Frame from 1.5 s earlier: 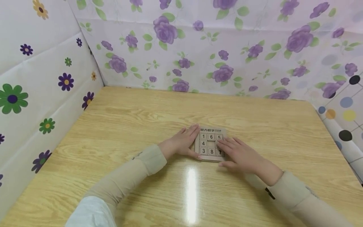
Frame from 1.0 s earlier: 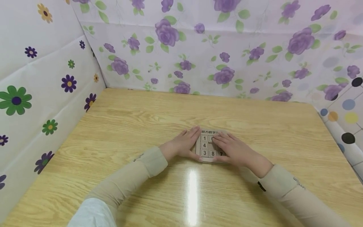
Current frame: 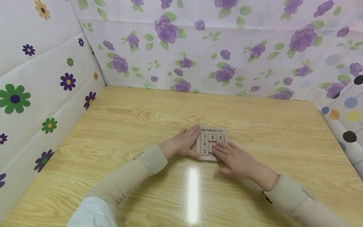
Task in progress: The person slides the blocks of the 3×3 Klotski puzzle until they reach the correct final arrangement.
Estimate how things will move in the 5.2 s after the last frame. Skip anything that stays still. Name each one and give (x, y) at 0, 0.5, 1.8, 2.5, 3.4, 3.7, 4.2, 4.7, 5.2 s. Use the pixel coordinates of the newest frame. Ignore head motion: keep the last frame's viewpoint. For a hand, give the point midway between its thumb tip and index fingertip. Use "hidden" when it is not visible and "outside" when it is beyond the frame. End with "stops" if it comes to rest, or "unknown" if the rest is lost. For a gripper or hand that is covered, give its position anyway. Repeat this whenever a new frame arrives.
wooden number tile 4: (205, 144) (205, 144) (204, 145) (204, 151) (204, 151) (204, 151) (204, 151) (212, 152) (213, 152)
wooden number tile 3: (205, 151) (205, 152) hidden (212, 152) (212, 152) (212, 151) (212, 144) stops
wooden number tile 8: (213, 149) (213, 144) hidden (212, 144) (205, 144) stops
right hand: (211, 158) (204, 160) (204, 156) (210, 156) (209, 159) (211, 160) (206, 158) (208, 163) (208, 156)

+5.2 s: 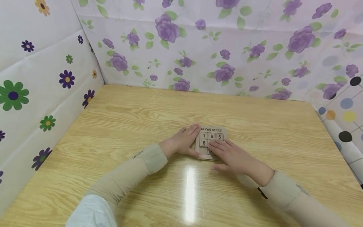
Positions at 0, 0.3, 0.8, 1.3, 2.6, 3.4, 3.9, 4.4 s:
wooden number tile 1: (204, 136) (204, 136) (204, 136) (204, 136) (204, 138) (204, 143) stops
wooden number tile 6: (212, 136) (212, 136) (212, 136) (212, 136) (212, 136) (211, 136) (204, 136) (204, 136)
wooden number tile 8: (204, 143) (204, 143) (204, 150) stops
right hand: (207, 155) (203, 155) (204, 162) (205, 148) (203, 150) (207, 146) (202, 147) (209, 154)

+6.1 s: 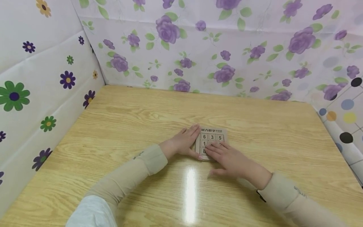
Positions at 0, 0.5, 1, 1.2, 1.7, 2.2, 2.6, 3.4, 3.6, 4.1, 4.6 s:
wooden number tile 1: (204, 144) (204, 144) (204, 144) (204, 144) (204, 152) stops
wooden number tile 3: (212, 137) (212, 137) (212, 137) (212, 137) (212, 137) (212, 137) (212, 137) (210, 137) (205, 136) stops
wooden number tile 8: (204, 151) (208, 152) hidden hidden hidden (212, 152) stops
right hand: (205, 159) (207, 162) (207, 157) (204, 155) (204, 162) (203, 149) (203, 155) (205, 149) (202, 149) (205, 151) (207, 149)

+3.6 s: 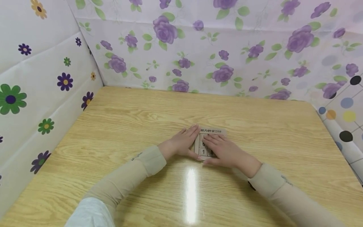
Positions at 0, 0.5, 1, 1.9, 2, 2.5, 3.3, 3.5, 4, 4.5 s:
wooden number tile 1: (203, 152) (203, 152) (203, 152) (203, 152) (203, 152) (203, 152) (210, 152) (211, 153) hidden hidden
wooden number tile 8: (212, 153) (212, 153) (212, 153) (211, 152) (211, 152) (211, 145) stops
right hand: (201, 149) (204, 151) (206, 149) (209, 161) (209, 161) (207, 154) unknown

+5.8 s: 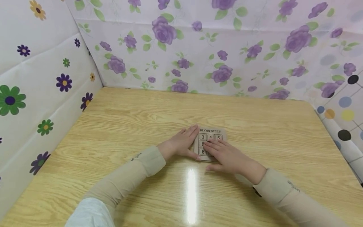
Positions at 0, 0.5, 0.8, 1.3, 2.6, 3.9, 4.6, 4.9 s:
wooden number tile 1: (211, 152) (211, 152) (211, 147) (211, 144) hidden (210, 145) (203, 144) (203, 144)
wooden number tile 6: (203, 152) (203, 152) (203, 152) (203, 152) (211, 153) stops
wooden number tile 8: (203, 144) (201, 152) stops
right hand: (202, 156) (210, 162) (210, 158) (203, 161) (209, 147) (209, 152) (206, 152) (205, 151)

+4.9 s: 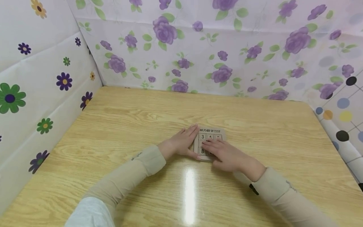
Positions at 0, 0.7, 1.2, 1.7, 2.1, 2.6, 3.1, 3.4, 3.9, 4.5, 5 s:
wooden number tile 4: (210, 137) (210, 138) (211, 145) (210, 145) (210, 145) (210, 145) (210, 145) (210, 145) (210, 145) (207, 145) (203, 144)
wooden number tile 3: (202, 137) (202, 137) (202, 137) (203, 137) (206, 137) (211, 137) stops
right hand: (205, 151) (210, 145) (210, 152) (207, 144) (206, 144) (210, 146) (205, 150) (204, 146) (208, 147) (208, 151) (206, 149)

